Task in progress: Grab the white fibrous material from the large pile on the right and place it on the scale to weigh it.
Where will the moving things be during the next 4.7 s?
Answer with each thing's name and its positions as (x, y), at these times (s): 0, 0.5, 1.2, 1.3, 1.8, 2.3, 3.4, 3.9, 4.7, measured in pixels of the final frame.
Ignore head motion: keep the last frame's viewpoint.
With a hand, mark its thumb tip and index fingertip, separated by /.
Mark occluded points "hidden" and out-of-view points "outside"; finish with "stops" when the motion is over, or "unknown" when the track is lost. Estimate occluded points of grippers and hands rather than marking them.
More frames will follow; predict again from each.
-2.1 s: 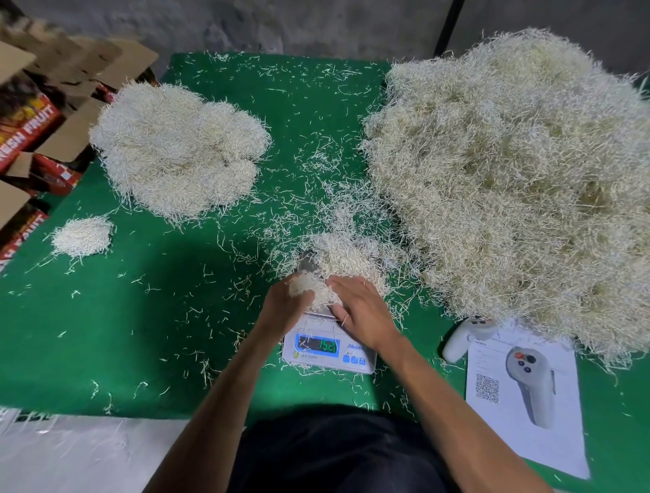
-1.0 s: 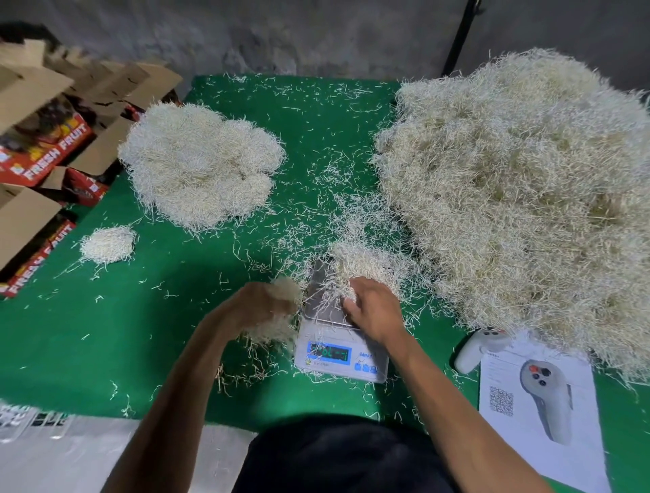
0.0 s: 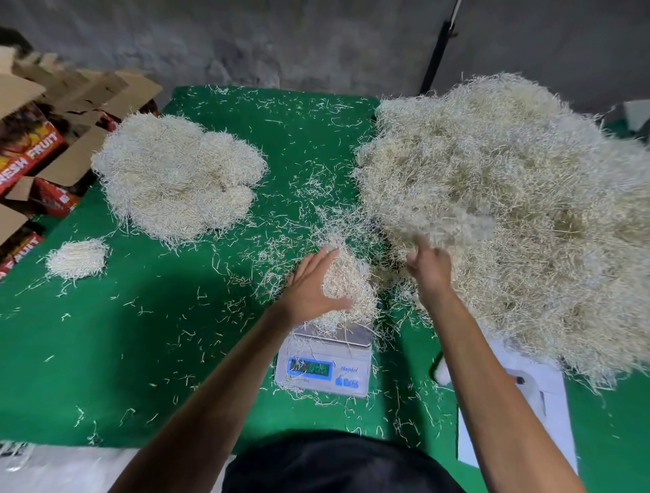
bunch of white fibrous shreds: (343, 288) (322, 305) (330, 306) (330, 306) (330, 306) (330, 306) (344, 301) (346, 301) (342, 297)
left hand: (353, 304)/(336, 248) (327, 299)/(304, 303) (265, 344)/(269, 325) (265, 344)/(269, 326) (267, 347)/(270, 327) (265, 336)/(267, 319) (331, 316)/(333, 302) (332, 309)/(332, 292) (344, 302)/(335, 287)
right hand: (413, 237)/(409, 246) (328, 322)/(330, 279) (387, 350)/(389, 327) (387, 350)/(388, 327) (387, 350)/(388, 328) (388, 323)/(394, 311) (378, 296)/(371, 305) (380, 297)/(373, 302) (366, 291)/(357, 291)

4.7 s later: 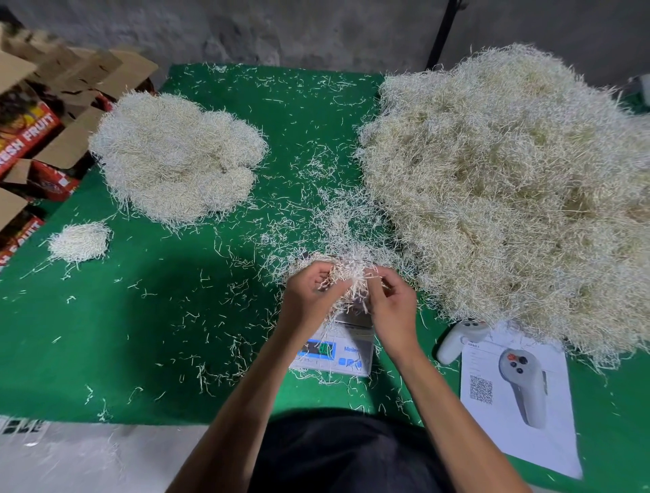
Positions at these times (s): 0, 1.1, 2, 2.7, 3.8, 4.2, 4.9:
bunch of white fibrous shreds: (345, 278) (345, 273) (332, 276) (325, 275) (327, 272) (326, 273) (321, 277)
left hand: (348, 282)/(339, 268) (335, 267)/(335, 277) (281, 265)/(284, 263) (293, 257)/(290, 255) (318, 261)/(313, 262) (302, 264)/(293, 282) (282, 270)/(278, 284)
right hand: (370, 271)/(361, 271) (362, 259)/(357, 263) (393, 260)/(389, 270) (414, 253)/(388, 269) (340, 239)/(337, 244) (370, 227)/(363, 232) (376, 247)/(385, 240)

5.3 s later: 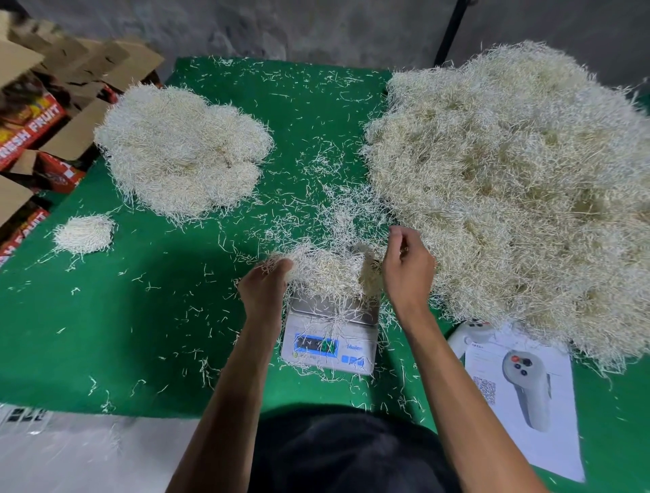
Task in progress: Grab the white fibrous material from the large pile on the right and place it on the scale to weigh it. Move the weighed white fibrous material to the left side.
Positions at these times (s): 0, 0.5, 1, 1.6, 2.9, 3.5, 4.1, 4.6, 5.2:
bunch of white fibrous shreds: (325, 272) (321, 270) (310, 267) (314, 267) (338, 273) (327, 272) (256, 240) (245, 215) hidden
left hand: (290, 266)/(283, 283) (299, 259)/(291, 281) (266, 253)/(269, 251) (301, 250)/(295, 262) (287, 240)/(292, 238) (312, 261)/(321, 268) (257, 233)/(271, 233) (205, 178)/(262, 213) (221, 228)/(241, 235)
right hand: (397, 228)/(389, 228) (313, 259)/(309, 248) (329, 258)/(337, 232) (305, 268)/(319, 282) (410, 215)/(440, 196) (338, 263)/(341, 252) (263, 251)/(254, 229) (233, 194)/(231, 211) (236, 111)/(246, 112)

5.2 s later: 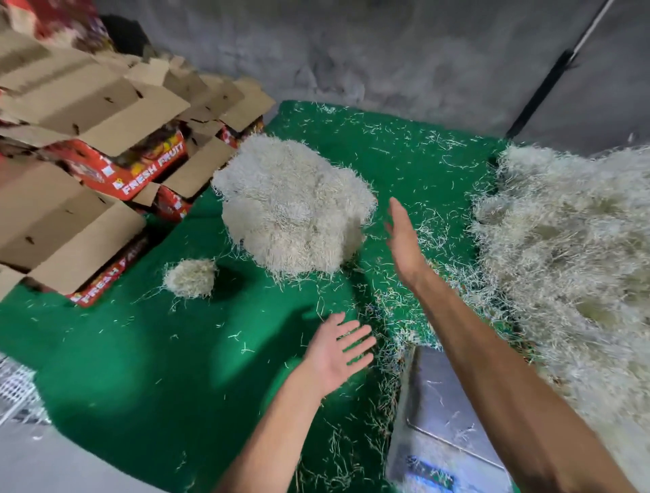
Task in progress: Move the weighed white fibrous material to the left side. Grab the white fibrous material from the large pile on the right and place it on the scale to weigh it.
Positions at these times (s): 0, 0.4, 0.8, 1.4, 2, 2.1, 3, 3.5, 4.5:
bunch of white fibrous shreds: hidden hidden hidden (649, 271) outside outside (636, 170) outside (581, 182)
left hand: (346, 317)/(362, 324) (470, 326)/(479, 335) (523, 380)/(512, 359) outside/(644, 227) outside outside outside outside (612, 141)/(553, 147)
right hand: (394, 205)/(392, 198) (495, 343)/(504, 323) (562, 356)/(557, 341) outside outside outside (619, 298)/(620, 296) (636, 224)/outside (613, 196)/(563, 220)

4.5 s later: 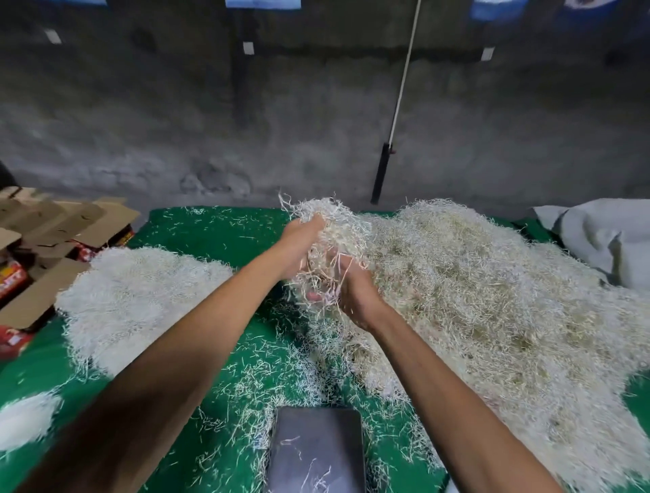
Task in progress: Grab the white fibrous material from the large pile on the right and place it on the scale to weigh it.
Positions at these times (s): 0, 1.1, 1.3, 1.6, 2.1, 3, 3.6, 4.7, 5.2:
bunch of white fibrous shreds: (327, 244) (315, 389) (321, 409) (318, 422) (322, 437) (322, 437) (322, 437) (322, 437) (312, 397)
left hand: (324, 217)/(309, 223) (291, 407)/(289, 391) (304, 396)/(295, 397) (283, 431)/(274, 406) (260, 429)/(254, 399) outside/(242, 479) outside/(242, 483) (257, 429)/(257, 437) (313, 403)/(286, 380)
right hand: (324, 252)/(322, 271) (323, 411)/(331, 388) (338, 422)/(343, 408) (353, 419)/(360, 423) (381, 434)/(382, 427) outside outside (377, 423)/(386, 411) (332, 412)/(331, 398)

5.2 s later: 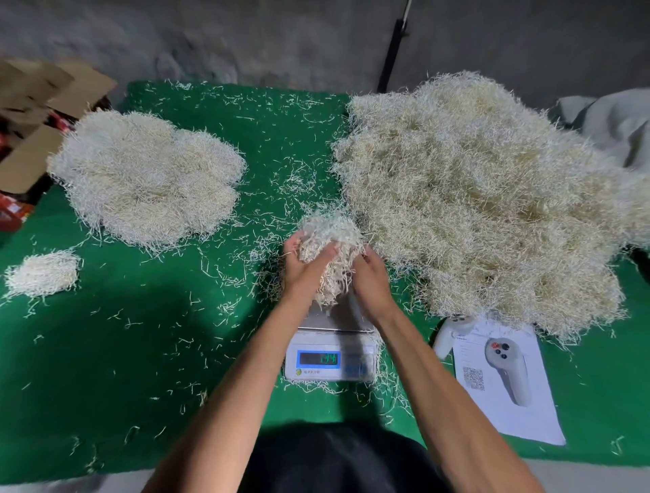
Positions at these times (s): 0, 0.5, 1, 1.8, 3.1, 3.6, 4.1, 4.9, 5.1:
bunch of white fibrous shreds: (329, 254) (324, 260) (298, 263) (303, 261) (337, 286) (337, 286) (337, 286) (331, 280) (321, 271)
left hand: (338, 244)/(307, 232) (322, 245)/(305, 247) (293, 243)/(282, 252) (294, 254)/(283, 246) (279, 278)/(284, 275) (262, 344)/(263, 314) (265, 340)/(263, 315) (311, 255)/(307, 259) (314, 239)/(296, 248)
right hand: (351, 259)/(349, 251) (369, 213)/(364, 227) (374, 223)/(376, 231) (377, 220)/(372, 223) (404, 283)/(387, 304) (383, 347)/(378, 329) (387, 356)/(385, 357) (338, 272)/(350, 263) (328, 264)/(329, 274)

